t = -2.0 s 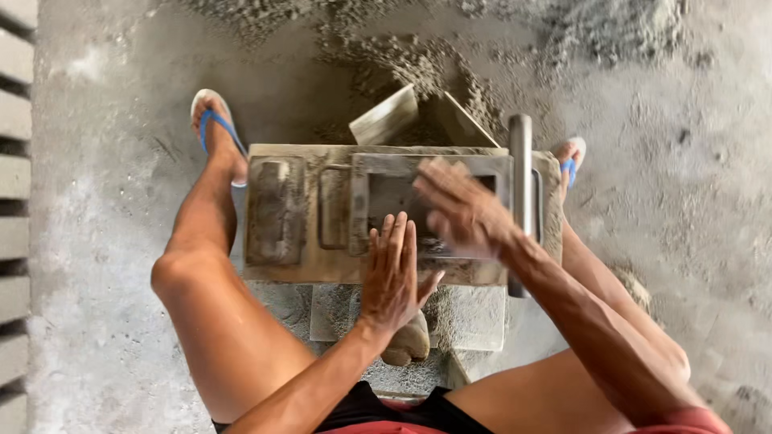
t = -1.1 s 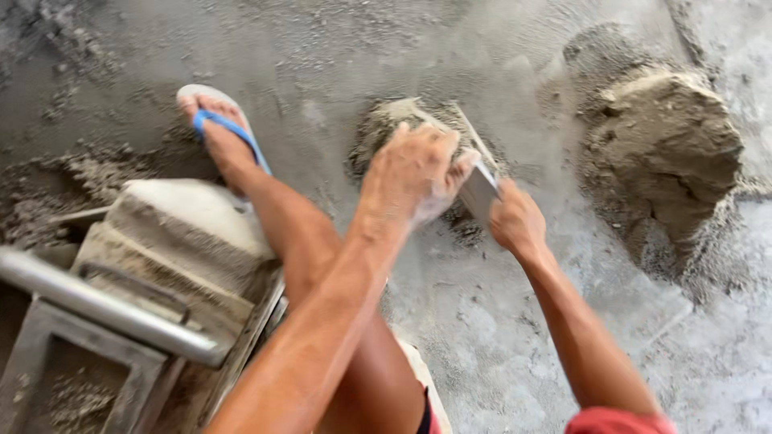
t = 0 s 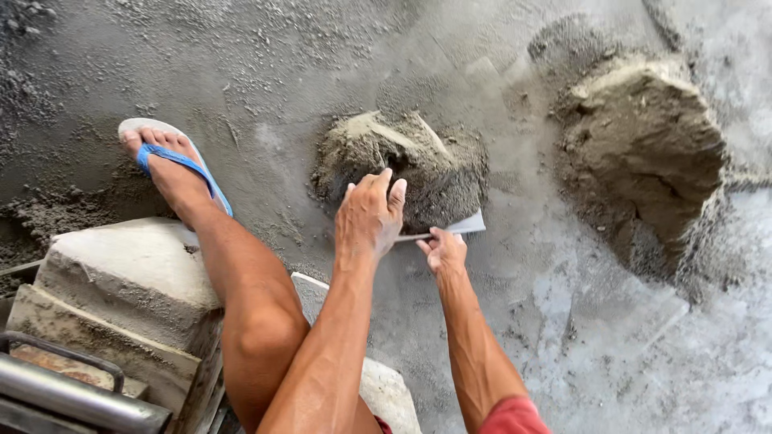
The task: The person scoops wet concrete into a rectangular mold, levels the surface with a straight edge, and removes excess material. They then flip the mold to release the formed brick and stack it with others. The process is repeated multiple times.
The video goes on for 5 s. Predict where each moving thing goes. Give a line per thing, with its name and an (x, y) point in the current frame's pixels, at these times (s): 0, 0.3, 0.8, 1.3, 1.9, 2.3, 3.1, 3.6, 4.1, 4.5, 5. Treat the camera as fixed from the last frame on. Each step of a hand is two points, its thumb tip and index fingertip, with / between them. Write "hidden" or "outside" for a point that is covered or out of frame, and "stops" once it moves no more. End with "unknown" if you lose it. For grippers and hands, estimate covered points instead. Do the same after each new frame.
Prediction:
flat metal scraper: (442, 227) (457, 216) (136, 326) outside outside outside outside outside outside outside outside
left hand: (403, 184)/(390, 175) (401, 167)/(388, 151) outside outside outside outside outside outside outside outside outside
right hand: (433, 234)/(442, 235) (447, 231)/(460, 225) (163, 361)/(171, 339) outside outside outside outside outside/(10, 427) outside outside outside

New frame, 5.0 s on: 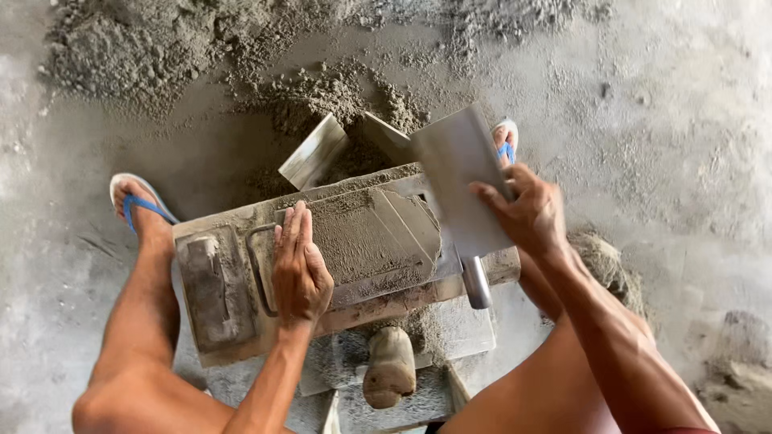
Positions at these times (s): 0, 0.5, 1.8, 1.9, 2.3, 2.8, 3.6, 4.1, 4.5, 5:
flat metal scraper: (464, 181) (466, 212) (412, 230) (426, 218) (351, 250) (372, 199) (636, 286) (642, 298) stops
metal press lid with raised grip: (216, 289) (216, 289) (216, 289) (216, 289) (216, 289) (216, 289) (216, 289) (216, 289) (225, 277) (224, 286)
left hand: (311, 253)/(309, 216) (307, 251)/(308, 215) (308, 249)/(306, 215) (306, 248)/(304, 215) (314, 250)/(294, 217) (222, 209)/(274, 151) (658, 251)/(642, 241) (478, 230)/(499, 196) (239, 276)/(192, 284) (231, 284)/(193, 294)
right hand: (477, 191)/(496, 194) (477, 225)/(501, 217) (410, 242)/(437, 235) (441, 233)/(457, 215) (376, 272)/(383, 272) (383, 236)/(397, 238) (632, 319)/(644, 291) (543, 259)/(520, 226) (315, 287)/(321, 265) (514, 242)/(503, 251)

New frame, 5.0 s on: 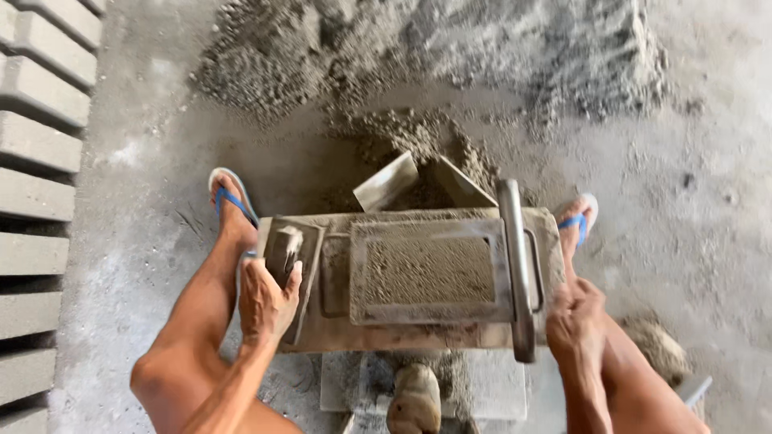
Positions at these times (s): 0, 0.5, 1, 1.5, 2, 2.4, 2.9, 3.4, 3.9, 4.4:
metal press lid with raised grip: (287, 275) (430, 266) (429, 268) (428, 266) (418, 268) (415, 271) (412, 276) (425, 269) (430, 271) (431, 270)
steel pipe: (516, 270) (513, 269) (506, 268) (530, 305) (453, 296) (453, 294) (452, 293) (449, 320) (451, 302) (451, 322)
left hand: (300, 271)/(268, 271) (457, 298)/(438, 258) (451, 295)/(438, 257) (465, 293)/(448, 242) (413, 314)/(397, 244) stops
right hand: (567, 295)/(553, 302) (540, 287)/(530, 291) (528, 303)/(530, 289) (523, 277)/(531, 269) (447, 265)/(429, 293) (438, 268)/(433, 293) (452, 291)/(445, 306) (437, 287)/(431, 322) (441, 303)/(443, 324) (440, 298)/(434, 324)

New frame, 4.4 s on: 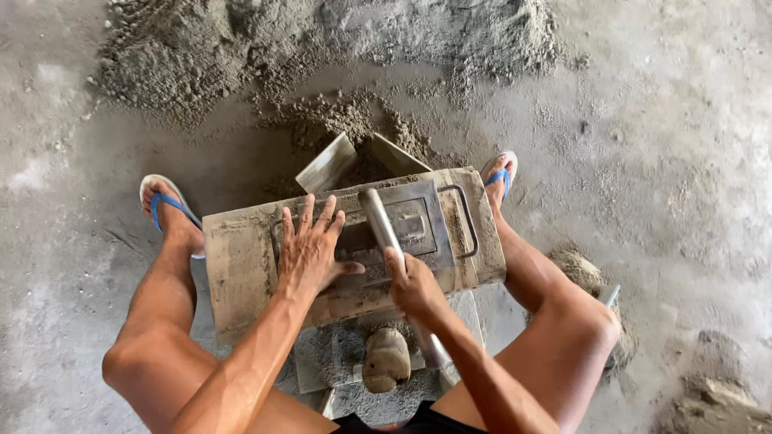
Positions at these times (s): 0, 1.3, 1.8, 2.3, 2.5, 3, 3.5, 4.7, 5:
rectangular steel brick mold with handles: (374, 235) (385, 278) (368, 226) (401, 384) (395, 353) (392, 341) (382, 343) stops
metal press lid with raised grip: (378, 234) (384, 268) (364, 218) (401, 385) (395, 375) (395, 375) (402, 375) (211, 272) (238, 269)
steel pipe: (403, 277) (470, 207) stops
molded concrete brick: hidden hidden hidden (396, 339) (393, 360) stops
left hand: (366, 276)/(341, 221) (284, 304)/(297, 321) (311, 162)/(293, 183) (303, 359)/(304, 378) (310, 345)/(315, 359) (316, 365)/(315, 360) (421, 414)/(408, 370) (217, 256)/(183, 263) (253, 258)/(219, 260)
right hand: (389, 256)/(388, 282) (425, 202)/(422, 199) (464, 231)/(454, 231) (504, 323)/(490, 343) (477, 306)/(470, 327) (465, 317)/(463, 317) (458, 403)/(457, 360) (280, 183)/(261, 167) (312, 253)/(294, 227)

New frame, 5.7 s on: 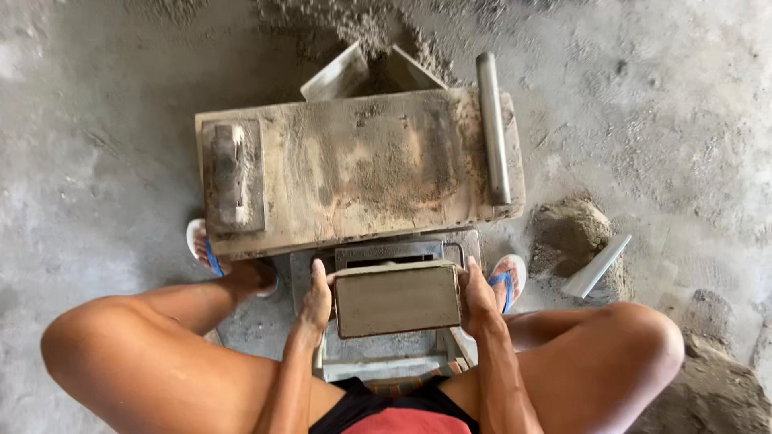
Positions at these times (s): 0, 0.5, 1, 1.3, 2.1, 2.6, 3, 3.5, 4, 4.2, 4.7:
molded concrete brick: (397, 299) (348, 200) hidden hidden hidden hidden outside outside outside stops
left hand: (321, 263)/(339, 280) (216, 177)/(270, 185) unknown
right hand: (451, 245)/(451, 264) (433, 138)/(391, 152) unknown

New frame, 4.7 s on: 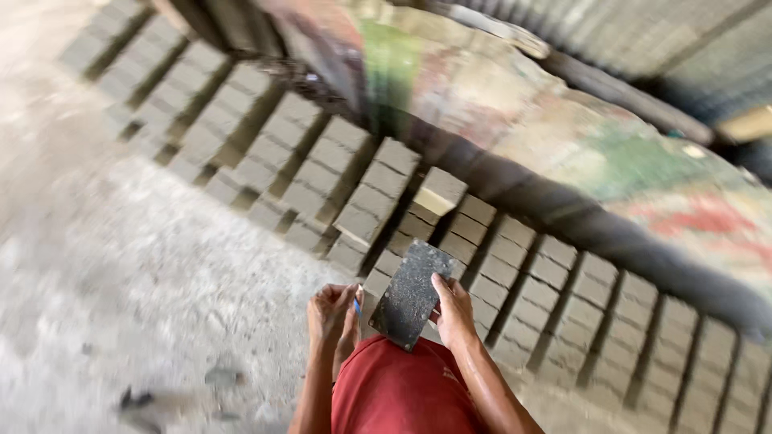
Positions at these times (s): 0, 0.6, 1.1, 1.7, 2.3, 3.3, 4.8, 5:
dark rectangular base plate: (411, 294) outside outside outside outside outside stops
left hand: (356, 292)/(356, 294) outside outside outside outside outside outside outside
right hand: (437, 282)/(438, 287) outside/(312, 415) outside outside outside outside outside outside

